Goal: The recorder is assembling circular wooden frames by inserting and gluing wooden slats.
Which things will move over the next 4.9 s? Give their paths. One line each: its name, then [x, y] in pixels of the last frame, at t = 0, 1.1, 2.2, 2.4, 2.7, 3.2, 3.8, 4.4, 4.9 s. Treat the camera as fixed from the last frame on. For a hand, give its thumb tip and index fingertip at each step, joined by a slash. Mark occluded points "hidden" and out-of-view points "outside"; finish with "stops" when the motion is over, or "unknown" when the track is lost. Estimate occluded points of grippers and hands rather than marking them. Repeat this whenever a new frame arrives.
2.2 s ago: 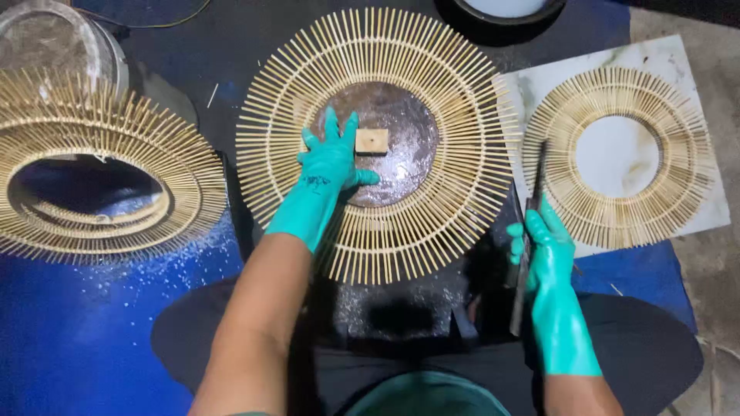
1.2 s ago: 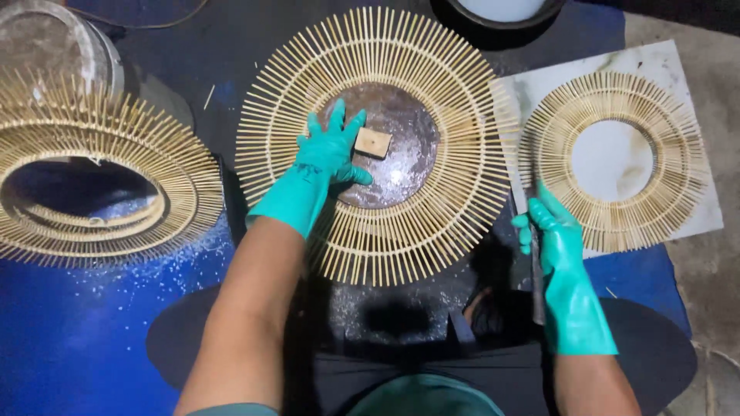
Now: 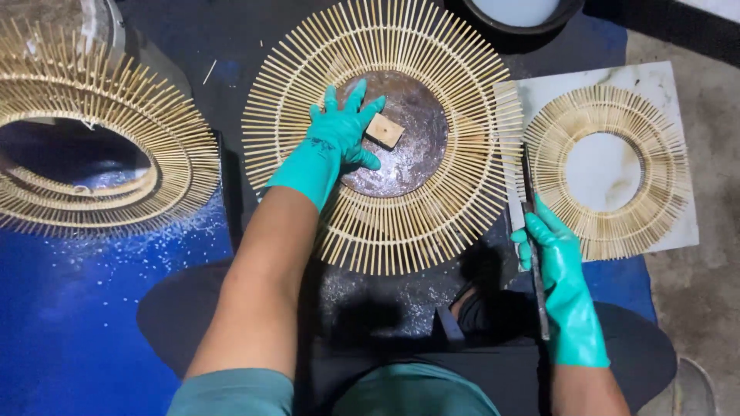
round sunburst frame of wooden slats: [383, 134] [380, 139] [377, 136] [376, 136] [377, 135] [388, 134] [394, 139] stops
long dark metal blade tool: [535, 242] [502, 273] [512, 268] [514, 264] [510, 271] [515, 259] [523, 258] [518, 262] [517, 269]
left hand: [375, 173]/[382, 98] [405, 160]/[347, 110] [400, 163]/[347, 107] [400, 164]/[349, 108] [398, 163]/[351, 108] [403, 167]/[368, 105] [396, 175]/[371, 108] stops
right hand: [527, 219]/[528, 198] [499, 244]/[504, 228] [509, 242]/[509, 224] [513, 240]/[517, 218] [510, 245]/[517, 226] [519, 237]/[526, 219] [523, 236]/[532, 216] [522, 239]/[527, 221] [514, 244]/[517, 224]

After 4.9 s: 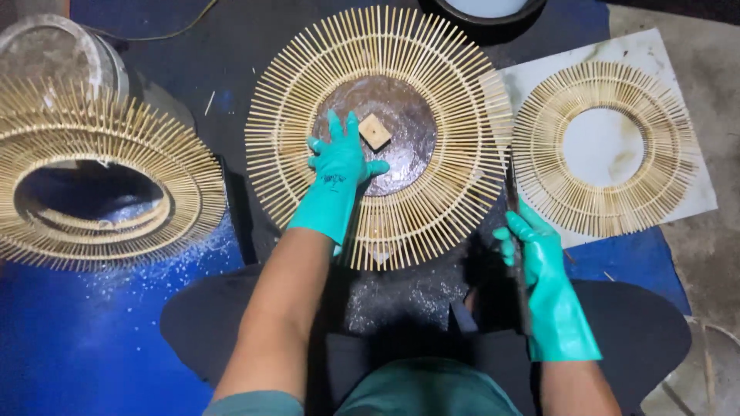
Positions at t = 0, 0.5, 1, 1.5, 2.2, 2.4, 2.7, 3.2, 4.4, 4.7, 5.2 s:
left hand: [387, 171]/[348, 113] [385, 173]/[350, 114] [392, 176]/[352, 117] [387, 179]/[358, 113] [382, 174]/[363, 115] [382, 169]/[357, 113] [381, 167]/[352, 114] [387, 172]/[350, 120] [379, 180]/[361, 118] [388, 177]/[355, 123] [385, 181]/[361, 121]
right hand: [510, 218]/[511, 199] [518, 215]/[523, 198] [511, 217]/[518, 197] [520, 213]/[527, 195] [520, 213]/[528, 195] [509, 226]/[513, 209] [508, 230]/[507, 215] [515, 216]/[519, 198] [518, 212]/[519, 196] [524, 211]/[528, 195] [516, 220]/[516, 202]

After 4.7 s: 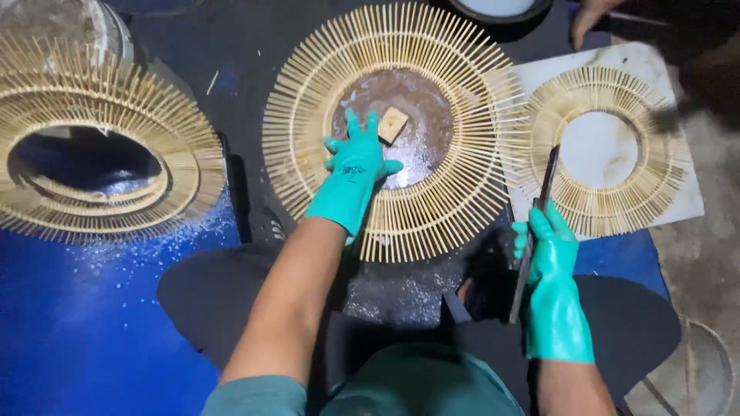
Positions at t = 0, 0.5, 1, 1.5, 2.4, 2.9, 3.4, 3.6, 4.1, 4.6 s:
long dark metal blade tool: [533, 235] [531, 242] [536, 246] [537, 243] [528, 260] [529, 259] [532, 248] [531, 250] [524, 253] [530, 256]
right hand: [533, 214]/[537, 198] [524, 222]/[524, 205] [530, 222]/[532, 205] [536, 220]/[538, 202] [521, 235]/[522, 220] [523, 231]/[523, 214] [532, 227]/[534, 213] [534, 227]/[533, 211] [517, 231]/[518, 215] [525, 231]/[526, 218]

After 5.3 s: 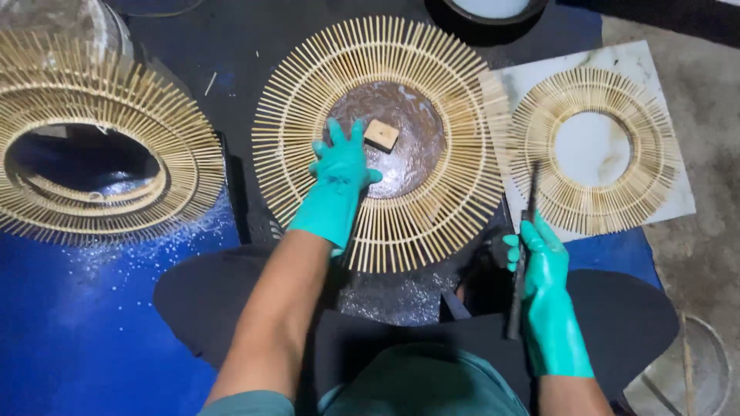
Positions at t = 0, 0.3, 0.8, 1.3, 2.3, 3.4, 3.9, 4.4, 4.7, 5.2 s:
long dark metal blade tool: [524, 250] [517, 249] [525, 252] [520, 254] [520, 255] [514, 246] [508, 247] [511, 254] [510, 245] [510, 255]
right hand: [525, 227]/[527, 211] [511, 228]/[511, 211] [519, 229]/[515, 217] [521, 231]/[521, 220] [513, 229]/[511, 214] [509, 223]/[510, 207] [508, 225]/[511, 212] [504, 227]/[505, 212] [510, 225]/[513, 209] [503, 229]/[507, 213]

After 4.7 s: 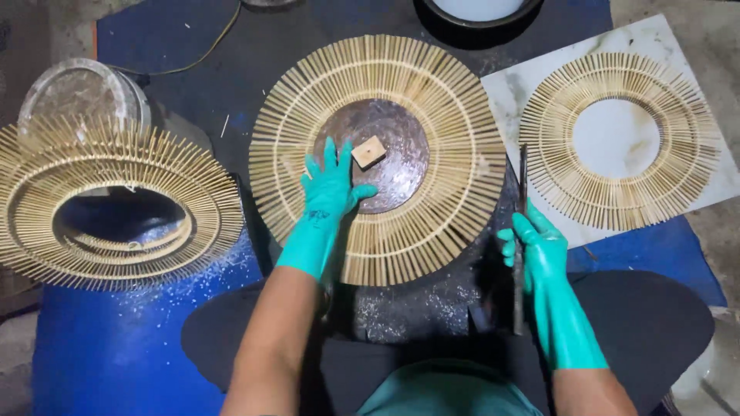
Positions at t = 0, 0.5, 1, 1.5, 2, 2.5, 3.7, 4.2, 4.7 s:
left hand: [375, 195]/[346, 141] [377, 189]/[349, 142] [386, 194]/[348, 143] [392, 182]/[342, 149] [384, 192]/[352, 147] [379, 192]/[349, 150] [382, 202]/[352, 161] [371, 205]/[340, 174] [380, 208]/[328, 175]

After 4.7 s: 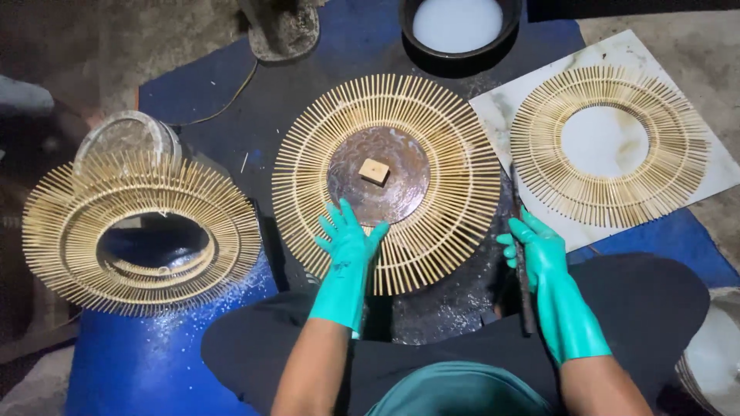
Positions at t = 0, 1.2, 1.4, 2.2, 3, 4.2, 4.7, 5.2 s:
round sunburst frame of wooden slats: [383, 179] [383, 181] [392, 170] [400, 155] [392, 140] [583, 173] stops
long dark metal blade tool: [520, 248] [518, 245] [533, 192] [418, 100] [470, 102] [560, 126] [495, 110] [425, 94]
brown turntable disc with wooden center block: [376, 173] [375, 176] [387, 157] stops
left hand: [388, 227]/[339, 200] [362, 234]/[332, 198] [307, 235]/[282, 234] [312, 235]/[317, 223] [327, 216]/[329, 203] [449, 164]/[460, 158] [221, 227]/[188, 244] [363, 76]/[343, 66]
right hand: [513, 224]/[514, 214] [509, 221]/[514, 205] [526, 186]/[529, 171] [383, 138]/[393, 121] [461, 146]/[465, 115] [572, 75]/[546, 90] unknown

